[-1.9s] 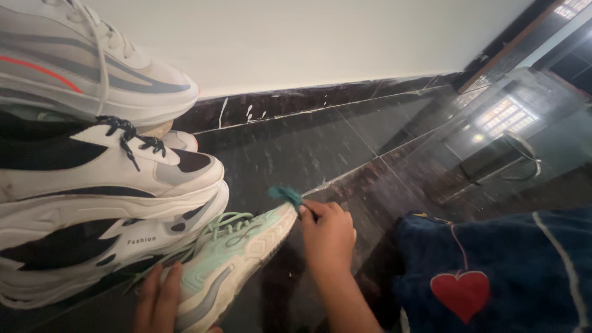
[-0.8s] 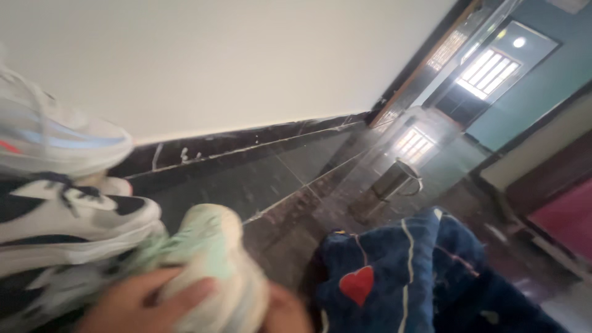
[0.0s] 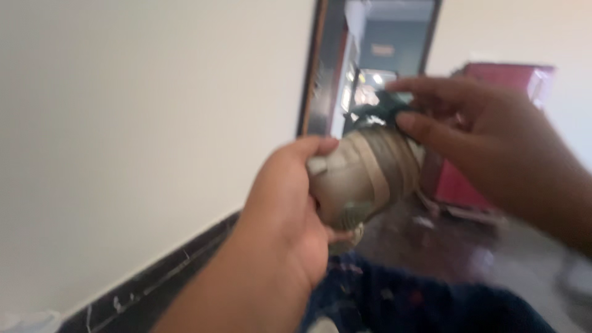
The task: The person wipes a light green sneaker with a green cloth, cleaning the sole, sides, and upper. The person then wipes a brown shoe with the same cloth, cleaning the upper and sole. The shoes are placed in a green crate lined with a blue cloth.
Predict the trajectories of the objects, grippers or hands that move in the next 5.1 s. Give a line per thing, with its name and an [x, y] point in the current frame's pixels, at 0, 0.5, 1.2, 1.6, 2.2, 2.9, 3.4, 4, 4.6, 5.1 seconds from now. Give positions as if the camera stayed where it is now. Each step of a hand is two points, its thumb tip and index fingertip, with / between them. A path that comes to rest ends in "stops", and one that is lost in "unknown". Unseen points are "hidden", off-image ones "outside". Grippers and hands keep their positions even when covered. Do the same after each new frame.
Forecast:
light green sneaker: [363, 176] [402, 205] [383, 212] [455, 200] [385, 173] [400, 207] [403, 199] [453, 189] [432, 184] [409, 187]
dark green cloth: [381, 111] [393, 167] [455, 162] [449, 153] [422, 160] [425, 177] [441, 169] [442, 165] [443, 161] [438, 145]
left hand: [326, 136]/[338, 146] [388, 162]/[388, 167] [439, 166]/[445, 169] [443, 154]/[450, 152] [384, 129]/[384, 144] [420, 140]/[415, 156] [439, 141]/[407, 174] [480, 89]/[447, 141] [447, 84]/[424, 136] [425, 95]/[404, 138]
right hand: [403, 126]/[392, 103] [420, 173]/[415, 160] [481, 171]/[479, 163] [478, 167]/[475, 149] [429, 175]/[435, 165] [432, 163]/[430, 155] [447, 174]/[432, 169] [462, 175]/[450, 177] [444, 174]/[432, 173] [447, 154]/[433, 154]

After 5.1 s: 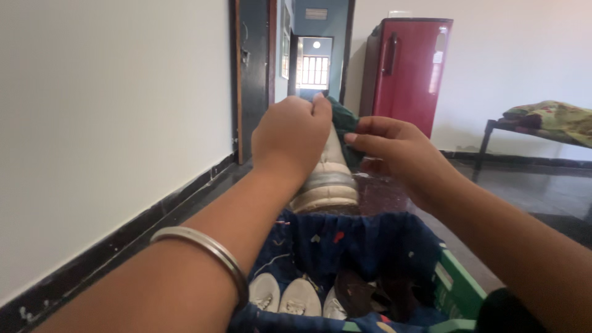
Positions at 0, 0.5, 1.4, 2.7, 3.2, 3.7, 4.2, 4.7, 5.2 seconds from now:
light green sneaker: [326, 171] [327, 168] [330, 174] [324, 184] [323, 180] [323, 185] [336, 185] [328, 176] [324, 177]
dark green cloth: [345, 131] [351, 144] [355, 158] hidden [353, 176] [357, 171] [361, 166] [353, 151] [352, 144]
left hand: [318, 93]/[316, 130] [321, 87]/[317, 126] [335, 95]/[328, 138] [311, 105]/[309, 132] [322, 103]/[317, 142] [332, 107]/[325, 149] [344, 105]/[336, 148] [334, 95]/[327, 137] [334, 98]/[325, 138]
right hand: [351, 138]/[344, 139] [356, 159]/[351, 154] [361, 162]/[354, 155] [344, 182]/[342, 178] [350, 185]/[345, 173] [356, 200]/[349, 196] [358, 178]/[354, 175] [359, 162]/[349, 152] [358, 157]/[349, 149]

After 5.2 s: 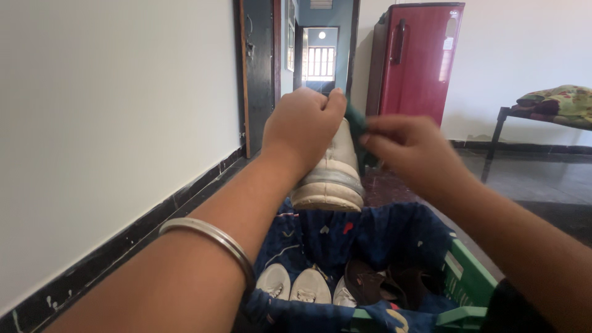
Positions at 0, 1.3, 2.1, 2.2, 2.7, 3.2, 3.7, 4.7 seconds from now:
dark green cloth: [358, 135] [363, 156] [365, 146] [363, 153] [361, 152] [346, 128] [357, 156] [345, 132]
left hand: [340, 89]/[331, 129] [348, 92]/[335, 135] [349, 97]/[335, 141] [351, 96]/[337, 141] [339, 85]/[332, 129] [321, 80]/[314, 118] [326, 77]/[320, 122] [318, 96]/[317, 129]
right hand: [364, 148]/[355, 140] [365, 157]/[357, 151] [367, 148]/[358, 142] [365, 161]/[358, 156] [363, 161]/[355, 155] [360, 150]/[348, 143] [360, 163]/[352, 155] [354, 130]/[344, 123]

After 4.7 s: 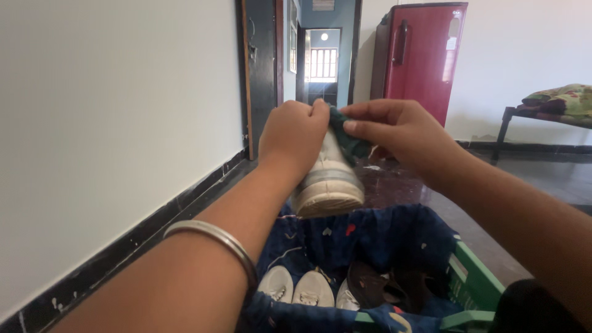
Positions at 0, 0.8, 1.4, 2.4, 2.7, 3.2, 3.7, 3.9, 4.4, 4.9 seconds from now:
light green sneaker: [327, 174] [341, 168] [322, 167] [329, 172] [326, 178] [344, 168] [329, 171] [339, 168] [338, 177] [356, 170]
dark green cloth: [348, 134] [346, 131] [344, 130] [351, 139] [353, 143] [350, 139] [347, 135] [352, 135] [360, 150] hidden
left hand: [320, 99]/[319, 132] [334, 89]/[333, 123] [314, 93]/[314, 129] [317, 90]/[318, 128] [321, 96]/[318, 134] [337, 84]/[334, 125] [324, 89]/[321, 122] [329, 87]/[325, 126] [335, 95]/[329, 139] [357, 76]/[350, 127]
right hand: [357, 132]/[347, 125] [356, 185]/[357, 176] [354, 160]/[348, 149] [349, 166]/[347, 172] [353, 131]/[346, 141] [360, 173]/[362, 171] [349, 141]/[341, 133] [362, 159]/[356, 149] [363, 159]/[357, 158] [362, 174]/[362, 167]

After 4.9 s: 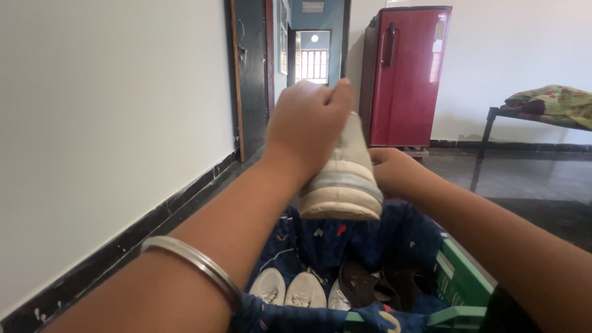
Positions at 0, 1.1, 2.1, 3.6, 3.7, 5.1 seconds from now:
light green sneaker: [342, 171] [327, 187] [309, 180] [312, 174] [318, 166] [323, 147]
dark green cloth: hidden [355, 152] [343, 167] [344, 164] [342, 146] [376, 182]
left hand: [342, 79]/[337, 128] [336, 104]/[330, 145] [311, 101]/[306, 141] [309, 94]/[305, 126] [304, 88]/[301, 117] [293, 54]/[295, 103]
right hand: [350, 175]/[350, 168] [349, 178]/[339, 175] [345, 145]/[331, 161] [346, 138]/[326, 158] [348, 129]/[326, 139] [361, 162]/[352, 166]

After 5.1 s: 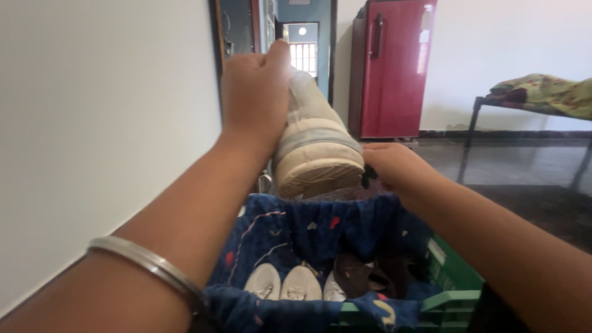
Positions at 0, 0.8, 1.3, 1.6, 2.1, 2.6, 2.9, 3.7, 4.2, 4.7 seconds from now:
light green sneaker: [314, 141] [320, 201] [335, 170] [342, 186] [354, 220] [372, 253] [365, 250] [374, 244] [376, 242] [375, 236]
dark green cloth: [368, 174] [341, 141] [341, 107] [328, 103] [339, 159] [327, 221] [321, 253] hidden hidden [316, 235]
left hand: [281, 45]/[284, 96] [357, 101]/[324, 139] [323, 78]/[327, 117] [322, 76]/[322, 114] [334, 150]/[339, 160] [337, 217]/[355, 215] [311, 251]/[328, 250] [294, 286]/[270, 282] [309, 306]/[302, 305] [299, 226]/[302, 209]
right hand: [353, 155]/[344, 159] [336, 140]/[327, 137] [355, 118]/[337, 147] [347, 114]/[334, 140] [372, 145]/[351, 168] [400, 176]/[376, 191] [388, 175]/[367, 192] [398, 186]/[387, 194] [402, 190]/[391, 198] [431, 202]/[413, 205]

